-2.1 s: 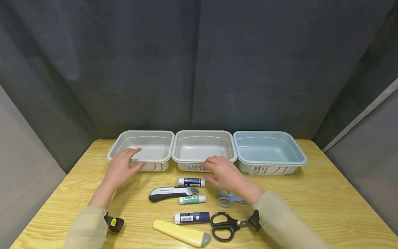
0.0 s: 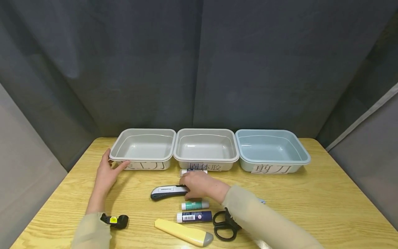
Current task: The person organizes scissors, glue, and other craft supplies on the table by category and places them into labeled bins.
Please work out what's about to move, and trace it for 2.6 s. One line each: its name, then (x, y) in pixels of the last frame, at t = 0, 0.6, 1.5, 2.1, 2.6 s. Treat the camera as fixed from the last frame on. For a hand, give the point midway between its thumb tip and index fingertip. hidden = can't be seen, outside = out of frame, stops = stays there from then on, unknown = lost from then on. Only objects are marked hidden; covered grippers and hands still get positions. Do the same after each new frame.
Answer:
black and white utility knife: (174, 192) (174, 191) (164, 175) (160, 162) (157, 152)
right hand: (191, 192) (193, 192) (184, 175) (180, 162) (176, 153)

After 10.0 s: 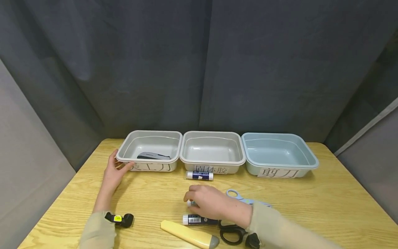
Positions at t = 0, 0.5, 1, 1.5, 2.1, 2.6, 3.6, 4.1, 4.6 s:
yellow utility knife: (190, 234) (190, 234) (190, 234) (189, 234) (187, 229) (184, 212) (176, 171) (168, 160) (161, 154)
large navy glue stick: (200, 220) (200, 220) (194, 216) (200, 208) (200, 203) (200, 196) (199, 188) stops
green and white glue stick: (196, 203) (196, 203) (196, 203) (201, 200) (200, 195) (200, 188) (199, 184) stops
right hand: (192, 203) (196, 218) (199, 231) (198, 237) (201, 231) (198, 213) (192, 174) (182, 163) (175, 158)

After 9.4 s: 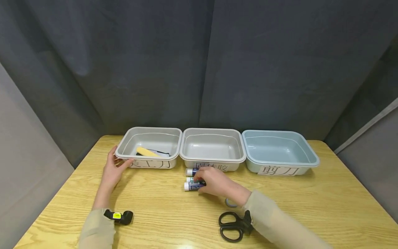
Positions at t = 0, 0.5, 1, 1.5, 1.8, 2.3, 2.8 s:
large navy glue stick: (198, 186) (199, 187) (200, 184) (200, 177) (201, 168) (207, 156) (212, 150)
right hand: (202, 185) (205, 187) (204, 183) (205, 175) (207, 167) (211, 155) (216, 148)

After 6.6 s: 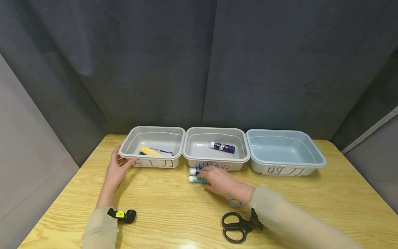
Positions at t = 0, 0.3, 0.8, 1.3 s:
green and white glue stick: (201, 180) (199, 184) (198, 178) (203, 160)
right hand: (206, 181) (206, 182) (205, 177) (211, 161)

